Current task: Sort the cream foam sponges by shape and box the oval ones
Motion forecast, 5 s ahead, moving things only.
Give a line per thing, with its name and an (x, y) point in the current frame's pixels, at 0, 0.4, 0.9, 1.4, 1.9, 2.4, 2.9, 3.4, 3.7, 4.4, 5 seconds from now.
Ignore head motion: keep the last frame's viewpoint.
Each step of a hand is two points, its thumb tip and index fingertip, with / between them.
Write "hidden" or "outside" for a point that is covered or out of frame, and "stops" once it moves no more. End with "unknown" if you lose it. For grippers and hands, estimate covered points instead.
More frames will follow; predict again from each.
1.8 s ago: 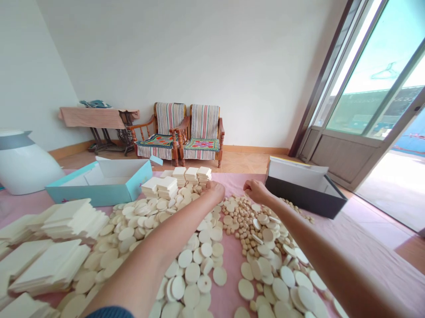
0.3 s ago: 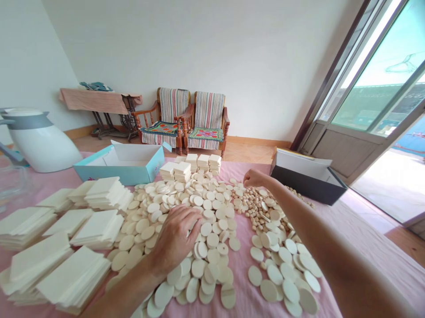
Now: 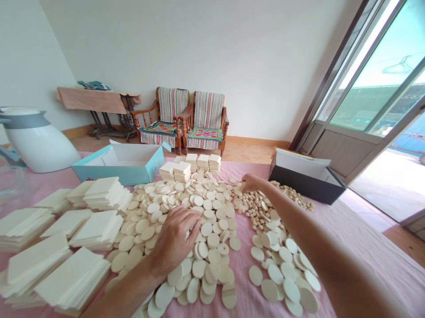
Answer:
right hand: (246, 191)/(244, 188) (226, 176)/(226, 173) (243, 189)/(241, 186) (233, 183)/(233, 182) (222, 180)/(225, 179) (236, 187)/(239, 187) unknown

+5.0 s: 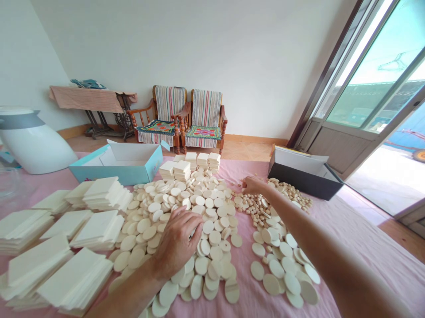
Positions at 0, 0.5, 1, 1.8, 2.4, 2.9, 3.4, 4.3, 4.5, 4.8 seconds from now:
left hand: (201, 224)/(205, 227) (222, 232)/(227, 232) (237, 202)/(239, 202) (235, 186)/(237, 187) (193, 192)/(196, 188) (209, 219)/(216, 216) (205, 221)/(209, 220) stops
right hand: (246, 192)/(244, 191) (239, 188)/(235, 188) (249, 191)/(247, 190) (246, 204)/(246, 204) (234, 191)/(234, 192) (253, 199)/(249, 201) (283, 217)/(269, 209) (271, 200)/(269, 200) unknown

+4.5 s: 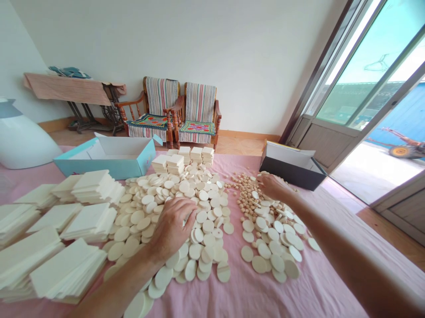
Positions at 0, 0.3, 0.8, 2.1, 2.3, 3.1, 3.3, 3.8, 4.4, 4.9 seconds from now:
cream oval foam sponge: (247, 254) (247, 254) (247, 254) (247, 254) (247, 254) (247, 254) (247, 254) (246, 251) (233, 198) hidden
cream oval foam sponge: (248, 236) (248, 236) (248, 236) (251, 226) (251, 228) (254, 236) (251, 235) hidden hidden hidden
cream oval foam sponge: hidden hidden hidden hidden hidden (256, 194) (256, 194) (256, 194) (256, 194) (246, 185)
left hand: (195, 210)/(199, 210) (195, 211)/(199, 210) (220, 229)/(227, 225) (256, 229)/(257, 229) (254, 227)/(257, 225) (251, 239)/(267, 234) (254, 240)/(262, 237) (248, 257)/(255, 255) (242, 199)/(241, 194) (270, 196)/(273, 193)

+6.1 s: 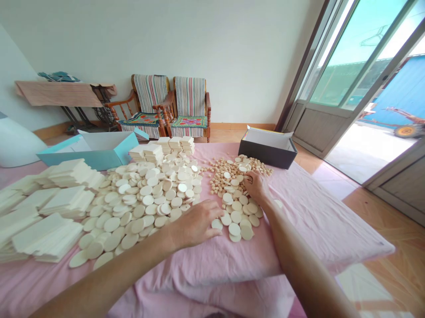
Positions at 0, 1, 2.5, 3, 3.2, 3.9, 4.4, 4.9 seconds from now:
cream oval foam sponge: (216, 225) (218, 212) hidden hidden hidden hidden hidden hidden
left hand: (222, 232)/(224, 222) (217, 216)/(221, 215) (169, 179)/(171, 172) (169, 183)/(173, 182) (168, 184)/(172, 183) (171, 187)/(176, 187) stops
right hand: (247, 179)/(243, 176) (241, 181)/(240, 177) (231, 163)/(228, 161) (242, 172)/(239, 166) (244, 160)/(244, 160) (237, 156)/(238, 155) (238, 160)/(242, 158) (237, 164)/(240, 160)

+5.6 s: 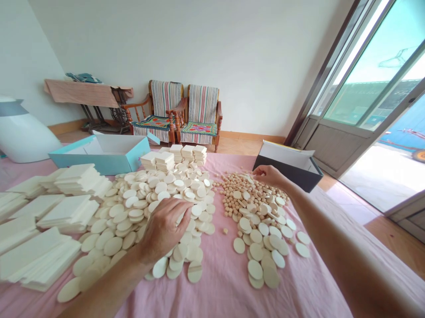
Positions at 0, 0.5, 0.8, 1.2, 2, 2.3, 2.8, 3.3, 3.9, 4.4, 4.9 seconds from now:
left hand: (189, 210)/(194, 207) (188, 211)/(195, 209) (213, 213)/(216, 212) (234, 199)/(236, 200) (238, 194)/(236, 196) (233, 187)/(235, 188) (164, 169)/(168, 167) (173, 183)/(178, 180) (171, 187)/(177, 184) stops
right hand: (255, 179)/(253, 177) (248, 179)/(240, 176) (248, 180)/(245, 179) (255, 177)/(252, 176) (252, 190)/(249, 187) (250, 192)/(251, 189) (206, 183)/(205, 177) (253, 180)/(252, 180) (243, 173)/(241, 175) (244, 175)/(241, 175) (234, 171)/(231, 172)

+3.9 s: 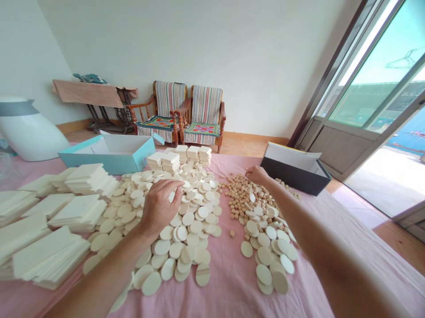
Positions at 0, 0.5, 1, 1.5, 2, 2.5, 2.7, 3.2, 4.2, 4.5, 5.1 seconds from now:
right hand: (249, 175)/(246, 177) (249, 176)/(246, 176) (240, 173)/(237, 174) (246, 178)/(241, 177) (244, 177)/(244, 175) (248, 189)/(247, 184) (231, 180)/(235, 179) (258, 183)/(253, 181) (227, 184)/(231, 183) (232, 186)/(237, 188) (265, 211)/(261, 210)

